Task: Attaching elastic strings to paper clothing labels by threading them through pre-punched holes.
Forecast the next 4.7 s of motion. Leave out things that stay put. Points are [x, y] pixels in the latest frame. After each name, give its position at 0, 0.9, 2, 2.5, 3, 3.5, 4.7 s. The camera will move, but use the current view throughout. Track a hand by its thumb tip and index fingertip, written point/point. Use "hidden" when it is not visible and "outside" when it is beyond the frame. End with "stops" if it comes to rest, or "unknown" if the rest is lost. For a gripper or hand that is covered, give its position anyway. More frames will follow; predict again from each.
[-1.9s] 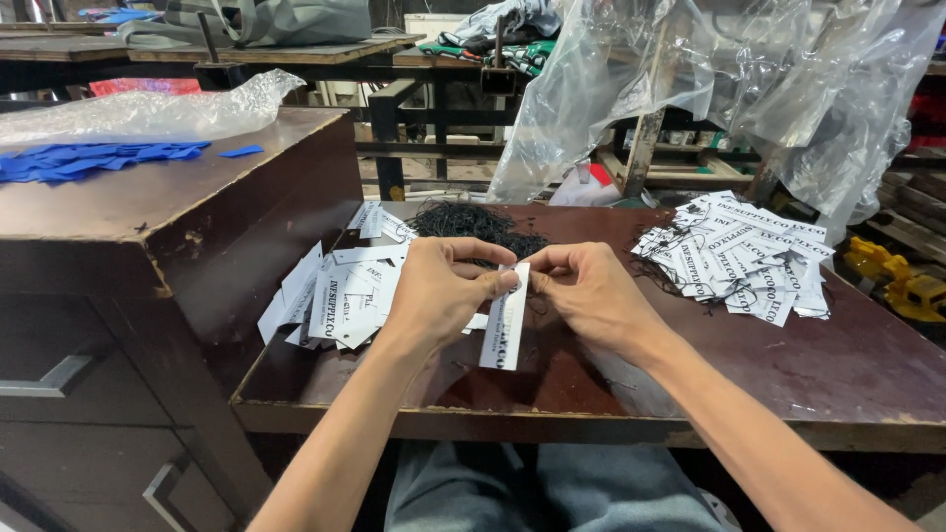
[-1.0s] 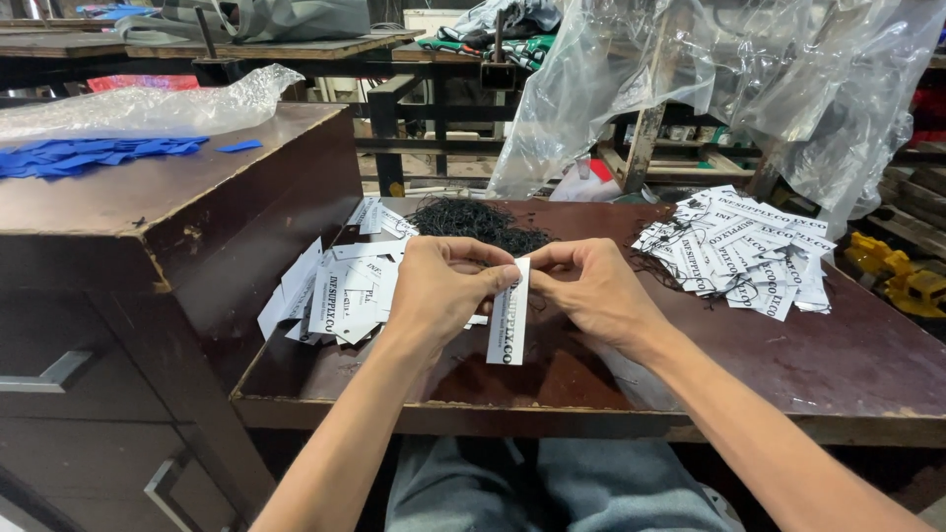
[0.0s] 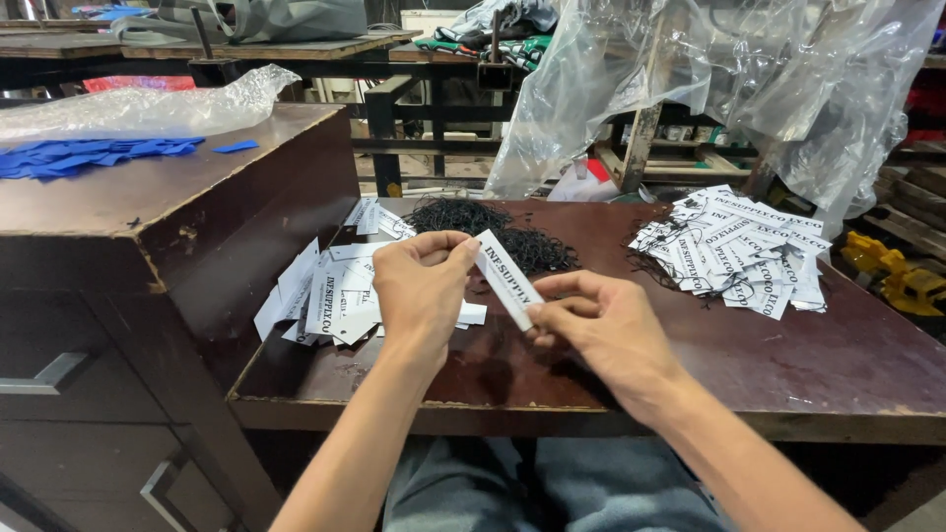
white printed paper label: [508, 279] [590, 246] [755, 206] [752, 210] stops
black elastic string: [479, 244] [480, 234] [702, 197] [701, 197] hidden hidden hidden
left hand: [478, 247]/[480, 242] [398, 241]/[395, 238] [423, 311]/[420, 323] [423, 313]/[420, 323] [426, 313]/[421, 330] [392, 293]/[399, 289] [292, 280]/[301, 266]
right hand: [523, 308]/[528, 287] [616, 269]/[616, 250] [784, 213]/[788, 201] [778, 220]/[796, 216] [759, 213]/[764, 208] [542, 300]/[537, 293] [508, 297]/[508, 300]

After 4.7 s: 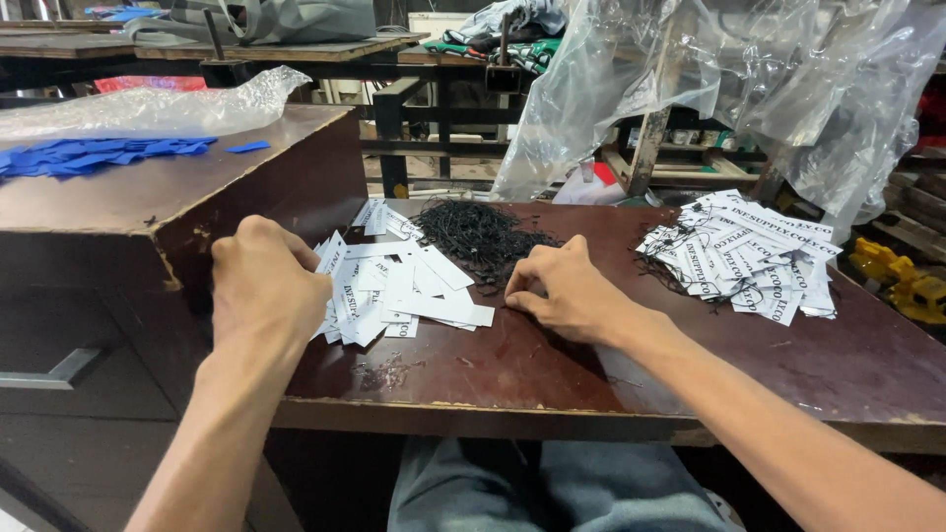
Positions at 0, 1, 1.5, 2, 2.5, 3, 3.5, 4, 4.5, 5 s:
white printed paper label: [330, 257] [511, 304] [512, 310] [515, 304] [519, 308] [535, 313] [537, 317] [528, 315] [528, 278] [569, 236]
black elastic string: [507, 300] [530, 267] [539, 267] [545, 267] [551, 266] [540, 264] [539, 270] [527, 265] [499, 234] [493, 205]
left hand: [301, 280]/[311, 265] [503, 265]/[515, 282] [509, 270]/[510, 276] [531, 267]/[527, 252] [528, 269]/[531, 253] [535, 279]/[533, 260] [539, 285]/[543, 269] [511, 276]/[528, 267] [496, 248]/[515, 242] [446, 203]/[455, 187]
right hand: [515, 300]/[515, 302] [518, 260]/[505, 285] [523, 264]/[506, 286] [534, 261]/[509, 279] [535, 270]/[518, 288] [542, 265]/[526, 287] [534, 266]/[515, 287] [523, 269]/[511, 282] [532, 297]/[532, 267] [593, 262]/[590, 245]

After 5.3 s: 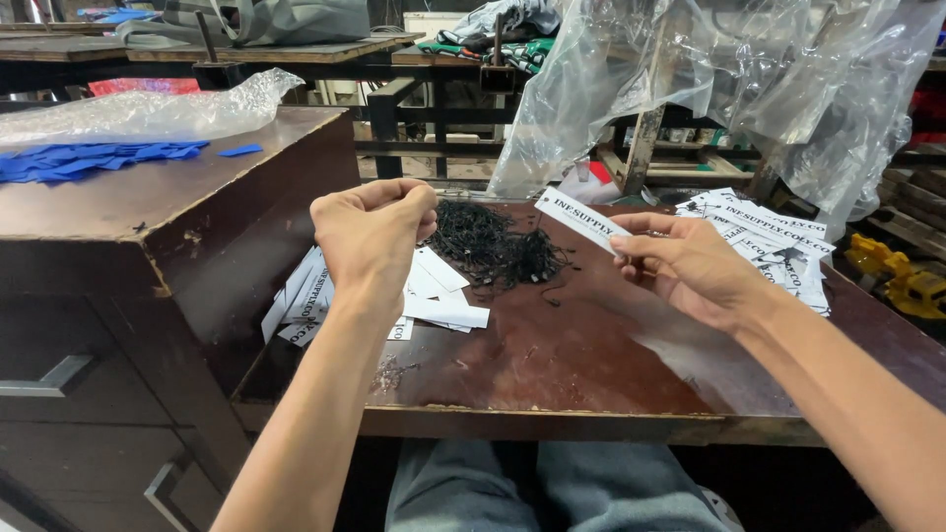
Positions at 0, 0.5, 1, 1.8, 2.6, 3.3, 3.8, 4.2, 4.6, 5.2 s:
white printed paper label: [584, 222] [609, 197] [610, 219] [721, 174] [770, 226] [767, 226] [745, 230] stops
black elastic string: [492, 198] [510, 189] [541, 197] hidden hidden hidden hidden hidden hidden hidden
heap of black elastic strings: [494, 244] [494, 244] [494, 244] [494, 244] [494, 244] [494, 244] [494, 244] [456, 231] [506, 245] [510, 256]
left hand: [428, 202]/[433, 185] [444, 210]/[455, 206] [421, 199]/[428, 210] [550, 283]/[547, 277] [519, 308]/[529, 321] [521, 310]/[529, 328] [511, 308]/[520, 298] [432, 311]/[431, 311] [419, 317]/[421, 327] [420, 321]/[422, 328]
right hand: [610, 244]/[606, 226] [639, 223]/[628, 203] [639, 247]/[626, 226] [754, 199]/[742, 189] [787, 237]/[796, 227] [782, 236]/[794, 232] [610, 260]/[610, 226] [457, 246]/[444, 229] [493, 235]/[502, 231] [470, 238]/[485, 202]

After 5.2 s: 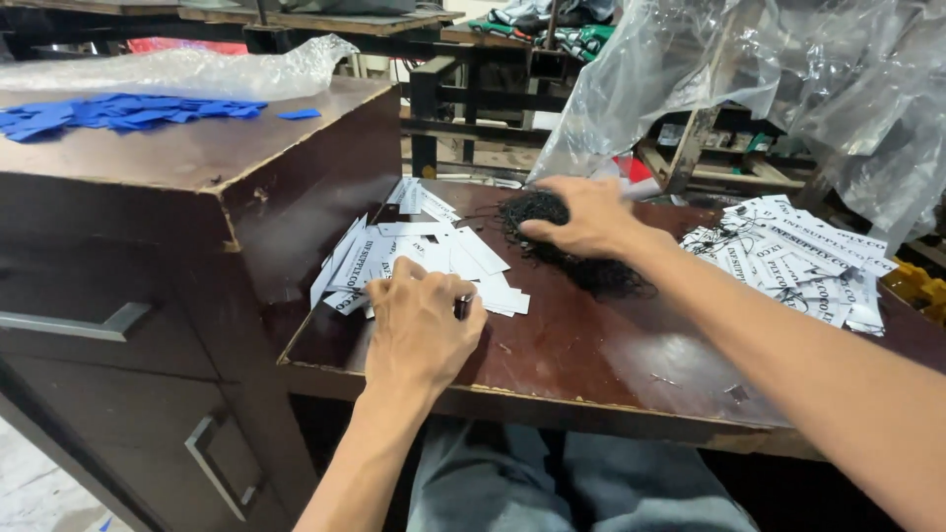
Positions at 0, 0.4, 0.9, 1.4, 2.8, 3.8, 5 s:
loose pile of white paper labels: [418, 257] [418, 257] [411, 262] [409, 270] [430, 266] [392, 294] [408, 282]
left hand: [471, 301]/[469, 309] [431, 292]/[423, 284] [442, 310]/[425, 296] [451, 311]/[437, 288] [462, 282]/[420, 257] [405, 319]/[365, 319] [406, 317]/[380, 304]
right hand: [520, 223]/[535, 187] [524, 229]/[526, 211] [445, 263]/[478, 244] [475, 254]/[513, 235] [486, 278]/[498, 251] [343, 238]/[329, 230] [363, 240]/[384, 224]

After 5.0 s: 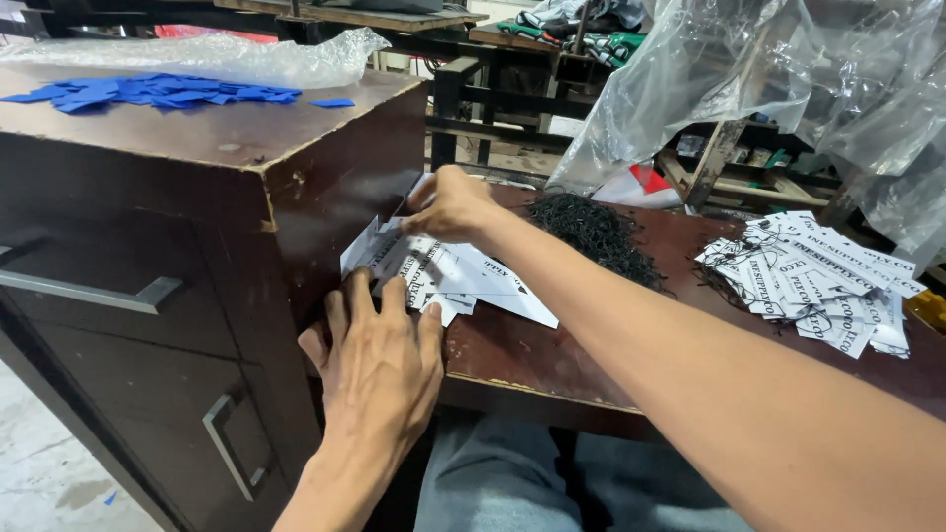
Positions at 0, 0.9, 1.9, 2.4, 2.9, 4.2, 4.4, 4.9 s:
heap of black elastic strings: [594, 238] [594, 238] [594, 238] [599, 230] [614, 240] [629, 246] [629, 246] [614, 238]
loose pile of white paper labels: [436, 272] [436, 268] [466, 261] [468, 266] [465, 277] [454, 250] [462, 250] [459, 261]
left hand: [431, 307]/[403, 294] [434, 310]/[388, 288] [443, 289]/[431, 258] [465, 214]/[443, 196] [484, 208]/[467, 186] [447, 270]/[431, 233] [477, 257]/[457, 214] [495, 253]/[470, 221]
right hand: [389, 230]/[409, 215] [379, 223]/[371, 202] [506, 264]/[525, 237] [559, 261]/[555, 252] [591, 240]/[589, 232] [505, 280]/[483, 267] [556, 292]/[542, 284] [633, 270]/[631, 257]

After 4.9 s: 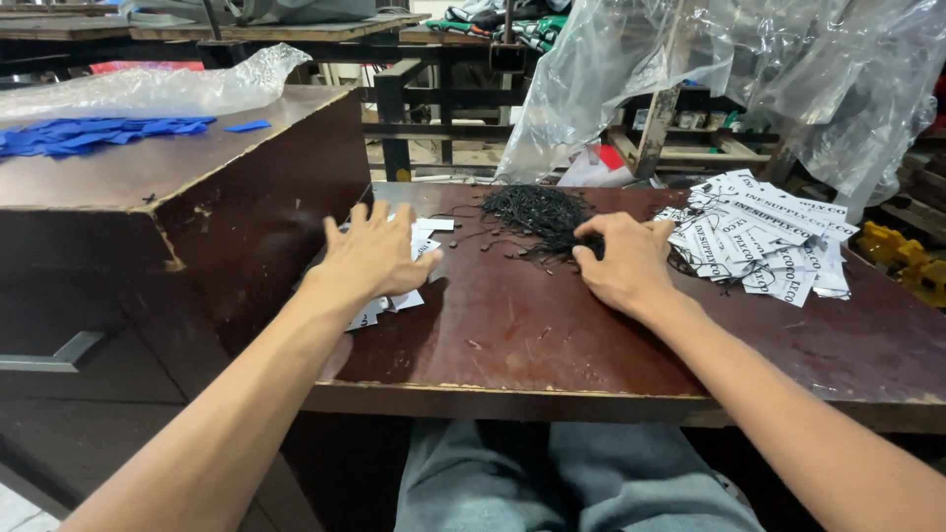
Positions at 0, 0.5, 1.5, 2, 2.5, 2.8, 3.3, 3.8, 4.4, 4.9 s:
heap of black elastic strings: [553, 222] [553, 219] [558, 221] [565, 225] [568, 235] [568, 238] [538, 251] [524, 249] stops
loose pile of white paper labels: [402, 266] [393, 272] [383, 261] [382, 261] [388, 262] stops
left hand: [435, 253]/[408, 224] [423, 240]/[401, 237] [366, 280]/[356, 266] [370, 276]/[350, 271] [367, 263]/[360, 254] [381, 261]/[366, 255] [383, 263]/[367, 268] stops
right hand: [578, 250]/[575, 238] [551, 250]/[555, 242] [508, 237]/[499, 235] [476, 242]/[476, 244] [583, 207]/[583, 199] [522, 223]/[532, 196] [580, 294]/[559, 235] [594, 228]/[591, 213] [614, 253]/[607, 240] [610, 252]/[594, 241]

